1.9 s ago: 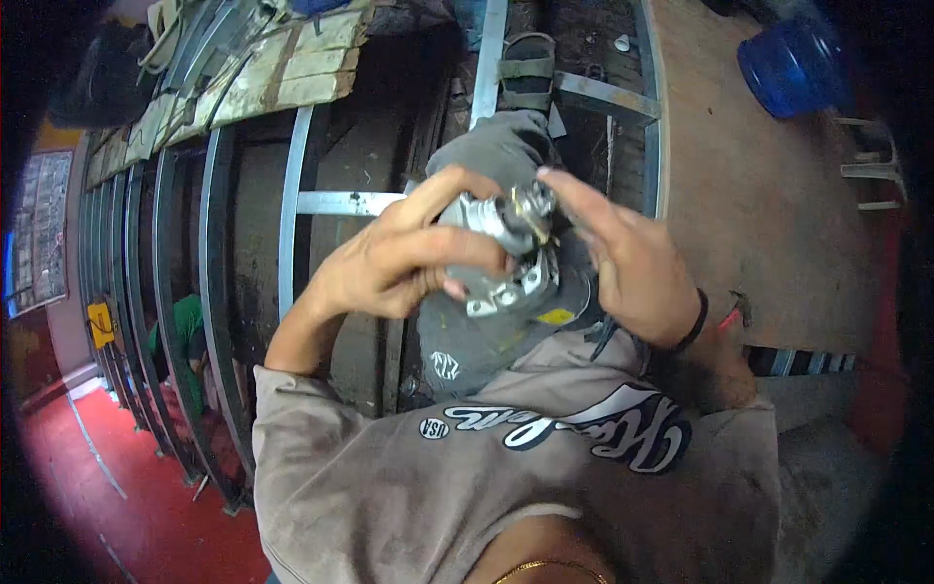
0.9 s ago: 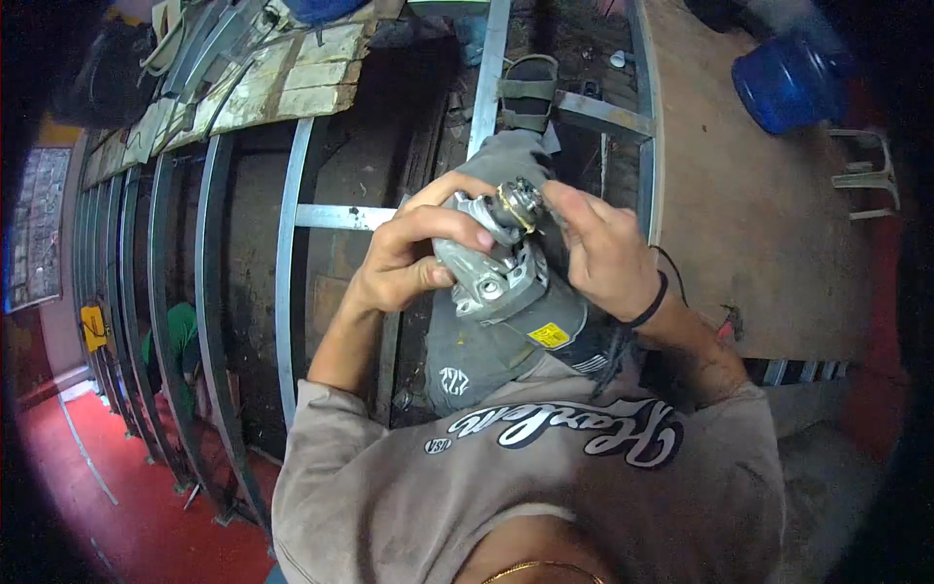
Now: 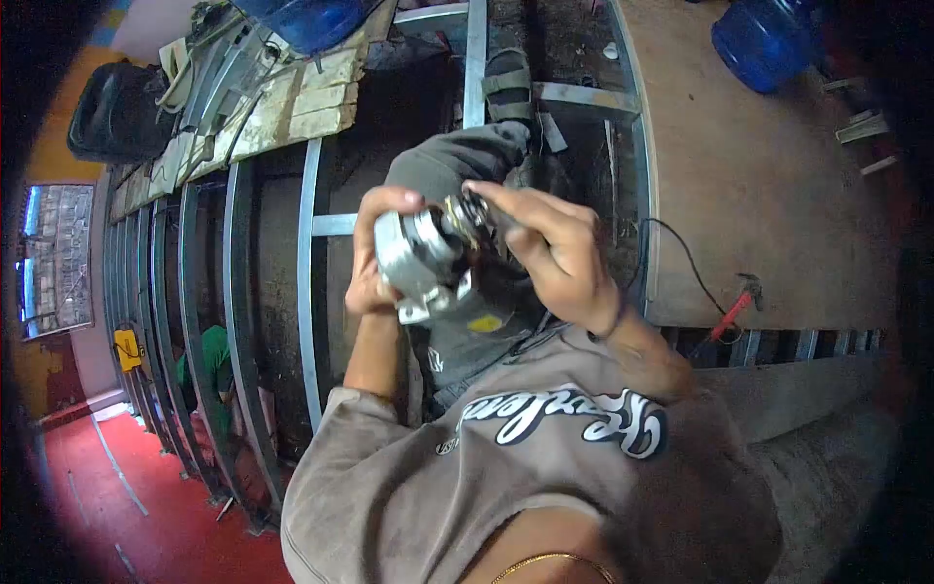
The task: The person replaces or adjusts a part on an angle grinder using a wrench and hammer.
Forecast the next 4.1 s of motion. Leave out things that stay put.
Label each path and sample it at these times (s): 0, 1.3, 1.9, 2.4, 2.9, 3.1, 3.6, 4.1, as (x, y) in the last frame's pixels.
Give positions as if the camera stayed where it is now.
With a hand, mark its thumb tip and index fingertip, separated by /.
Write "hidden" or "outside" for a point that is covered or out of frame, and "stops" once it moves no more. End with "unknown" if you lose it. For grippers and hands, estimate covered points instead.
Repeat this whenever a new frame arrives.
silver and black angle grinder: (444, 280) (460, 324) (465, 370) (442, 310) (442, 393) (466, 387) (493, 389) (476, 222)
flat metal pin wrench: (501, 219) (525, 288) (523, 316) (490, 265) (510, 357) (639, 278) (883, 392) (874, 289)
left hand: (389, 298)/(411, 193) (450, 393)/(450, 273) (466, 413)/(494, 338) (415, 367)/(478, 299) (420, 435)/(466, 376) (451, 431)/(496, 380) (492, 429)/(525, 366) (645, 481)/(701, 439)
right hand: (502, 233)/(482, 187) (526, 294)/(522, 285) (514, 337)/(533, 313) (479, 275)/(501, 271) (521, 390)/(514, 321) (666, 275)/(611, 292) (855, 343)/(811, 269) (865, 305)/(861, 265)

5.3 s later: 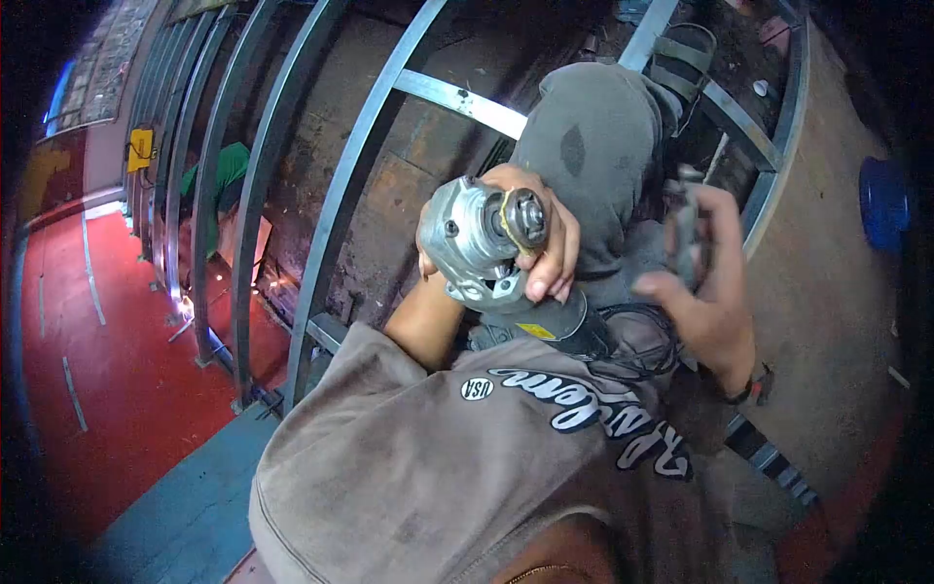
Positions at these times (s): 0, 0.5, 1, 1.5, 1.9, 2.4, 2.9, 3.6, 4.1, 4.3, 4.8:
silver and black angle grinder: (504, 274) (493, 265) (506, 269) (510, 272) (519, 268) (507, 261) (505, 260) (575, 274) (571, 256) (525, 264) (597, 221)
flat metal pin wrench: (686, 237) (583, 244) (577, 234) (587, 230) (598, 231) (593, 247) (580, 228) (651, 248) hidden hidden hidden
left hand: (424, 279)/(516, 267) (407, 264)/(511, 253) (424, 274)/(522, 258) (438, 276)/(533, 257) (453, 285)/(547, 258) (430, 275)/(531, 254) (435, 280)/(526, 260) (516, 303)/(622, 247) (559, 247)/(618, 169) (533, 253)/(574, 182) (592, 186)/(631, 155)
right hand: (663, 248)/(677, 198) (602, 261)/(582, 215) (600, 239)/(579, 229) (613, 229)/(592, 223) (626, 238)/(605, 227) (612, 261)/(594, 235) (601, 242)/(585, 220) (657, 252)/(653, 225) (652, 208)/(642, 191) (641, 211)/(628, 191) (660, 167)/(655, 145)

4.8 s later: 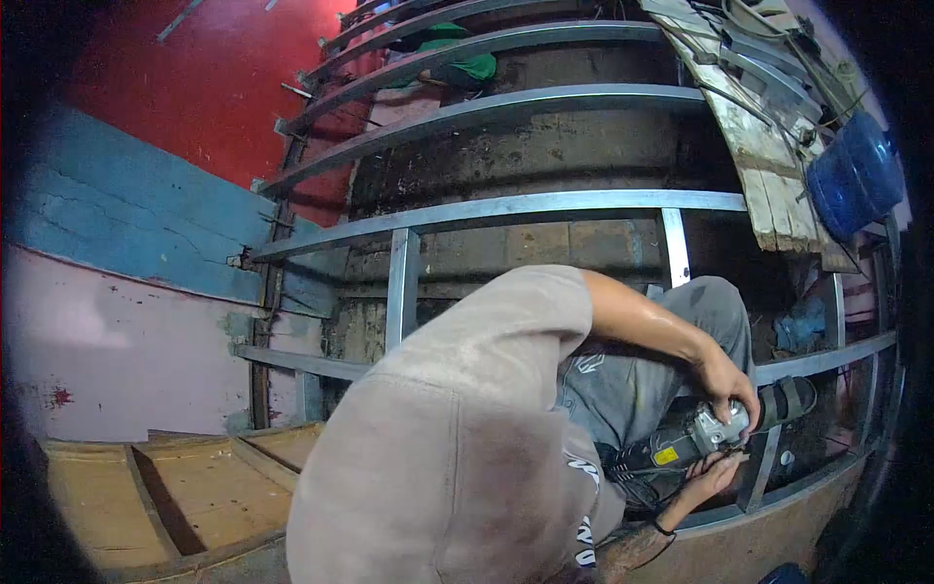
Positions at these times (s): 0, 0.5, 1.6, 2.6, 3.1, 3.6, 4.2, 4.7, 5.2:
silver and black angle grinder: (686, 441) (721, 458) (704, 521) outside outside (756, 560) outside (751, 476) (711, 366)
left hand: (719, 433)/(744, 438) (748, 442)/(756, 446) (740, 528)/(739, 533) (797, 387)/(797, 378) (764, 353)/(763, 343) (742, 358)/(740, 351) (815, 419)/(825, 395) (769, 483)/(792, 453) (734, 338)/(731, 331)
right hand: (735, 451)/(740, 436) (751, 468)/(746, 463) (710, 539)/(730, 532) unknown

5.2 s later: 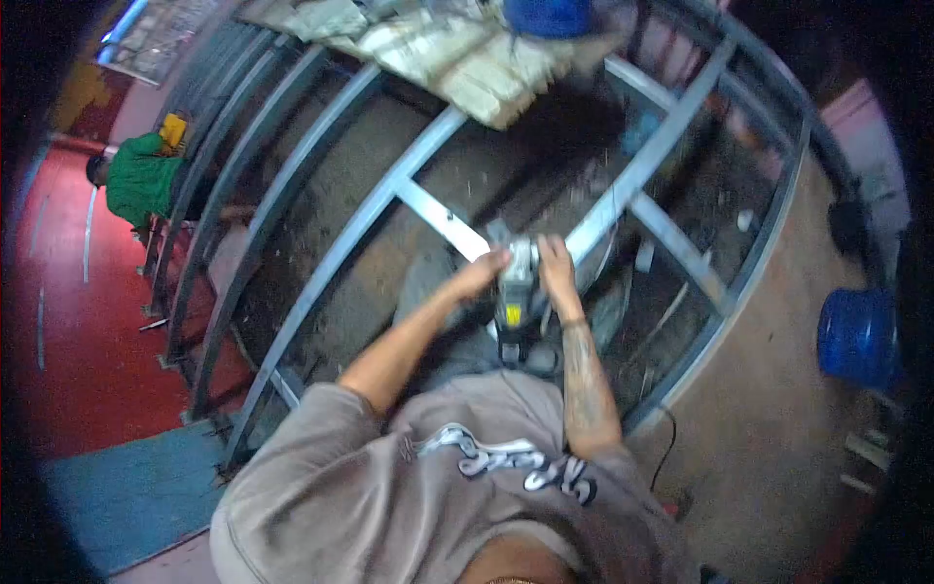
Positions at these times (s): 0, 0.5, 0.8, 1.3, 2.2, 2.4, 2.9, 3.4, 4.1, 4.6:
silver and black angle grinder: (515, 292) (527, 296) (525, 297) (523, 301) (516, 297) (520, 287) (497, 303) (490, 304) stops
flat metal pin wrench: hidden hidden (552, 301) (549, 293) (544, 278) (542, 266) (508, 266) stops
left hand: (510, 254)/(513, 245) (520, 269)/(538, 247) (517, 273)/(533, 254) (509, 271)/(527, 257) (512, 257)/(527, 250) (506, 255)/(520, 242) (458, 280)/(481, 260) (462, 286)/(479, 262) stops
right hand: (541, 240)/(539, 251) (542, 248)/(547, 259) (539, 262)/(541, 259) (539, 272)/(538, 264) (539, 282)/(545, 260) (534, 268)/(535, 253) (516, 280)/(513, 271) (516, 277)/(507, 267) (517, 281)/(509, 267) (503, 279)/(504, 267)

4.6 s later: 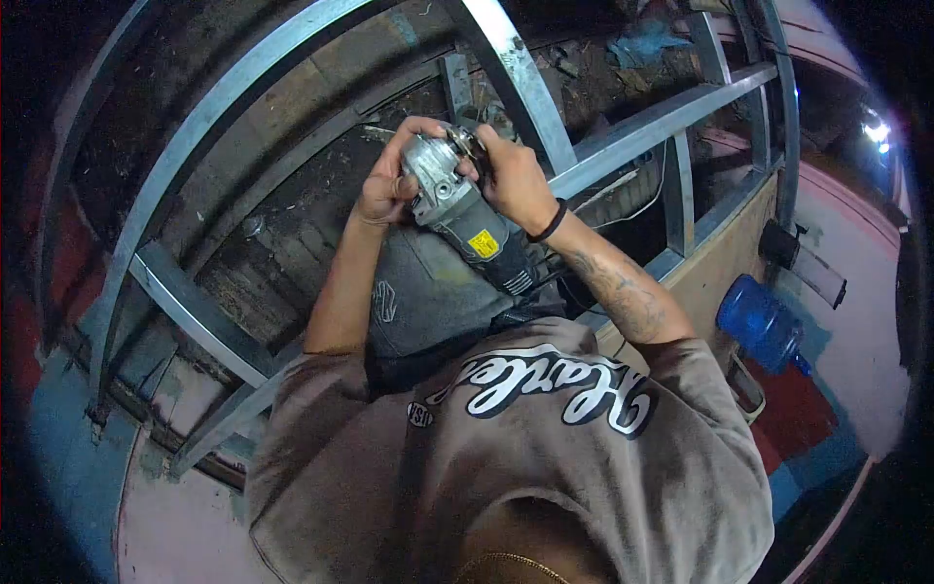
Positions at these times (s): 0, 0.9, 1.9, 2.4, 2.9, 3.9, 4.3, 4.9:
silver and black angle grinder: (464, 216) (468, 203) (495, 212) (539, 422) (444, 441) (488, 457) (467, 466) (495, 464)
flat metal pin wrench: (479, 149) (469, 142) (544, 133) (610, 331) (529, 422) (559, 409) (529, 430) (574, 425)
left hand: (414, 187)/(443, 130) (418, 179)/(437, 124) (449, 337)/(432, 86) (531, 460)/(549, 377) (443, 496)/(399, 374) (488, 497)/(482, 423) (474, 497)/(460, 442) (494, 501)/(483, 439)
right hand: (469, 161)/(477, 141) (467, 153)/(466, 139) (545, 149)/(532, 121) (626, 347)/(594, 307) (549, 432)/(537, 404) (627, 445)/(600, 409) (584, 455)/(565, 435) (663, 427)/(635, 408)

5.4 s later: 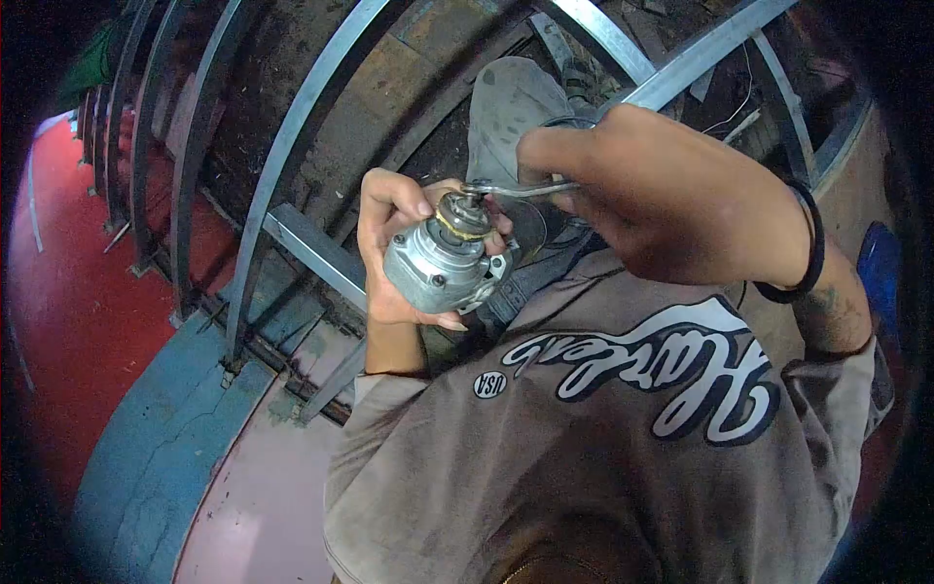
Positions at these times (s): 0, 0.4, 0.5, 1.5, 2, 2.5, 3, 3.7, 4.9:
silver and black angle grinder: (460, 257) (466, 257) (481, 261) (522, 305) (524, 314) (521, 313) (535, 328) (534, 257) (574, 319)
flat metal pin wrench: (534, 190) (527, 200) (541, 206) (594, 257) (588, 272) (598, 279) (599, 285) hidden (647, 311)
left hand: (473, 336)/(416, 205) (489, 334)/(427, 203) (503, 340)/(444, 204) (543, 373)/(554, 302) (537, 374)/(549, 286) (534, 365)/(524, 282) (546, 371)/(554, 317) (541, 319)/(570, 287) (588, 360)/(598, 343)
right hand: (582, 196)/(565, 178) (605, 224)/(558, 189) (625, 233)/(574, 195) (646, 302)/(618, 255) (632, 301)/(602, 271) (652, 316)/(619, 273) (640, 302)/(619, 281) (649, 269)/(629, 243) (665, 309)/(647, 291)

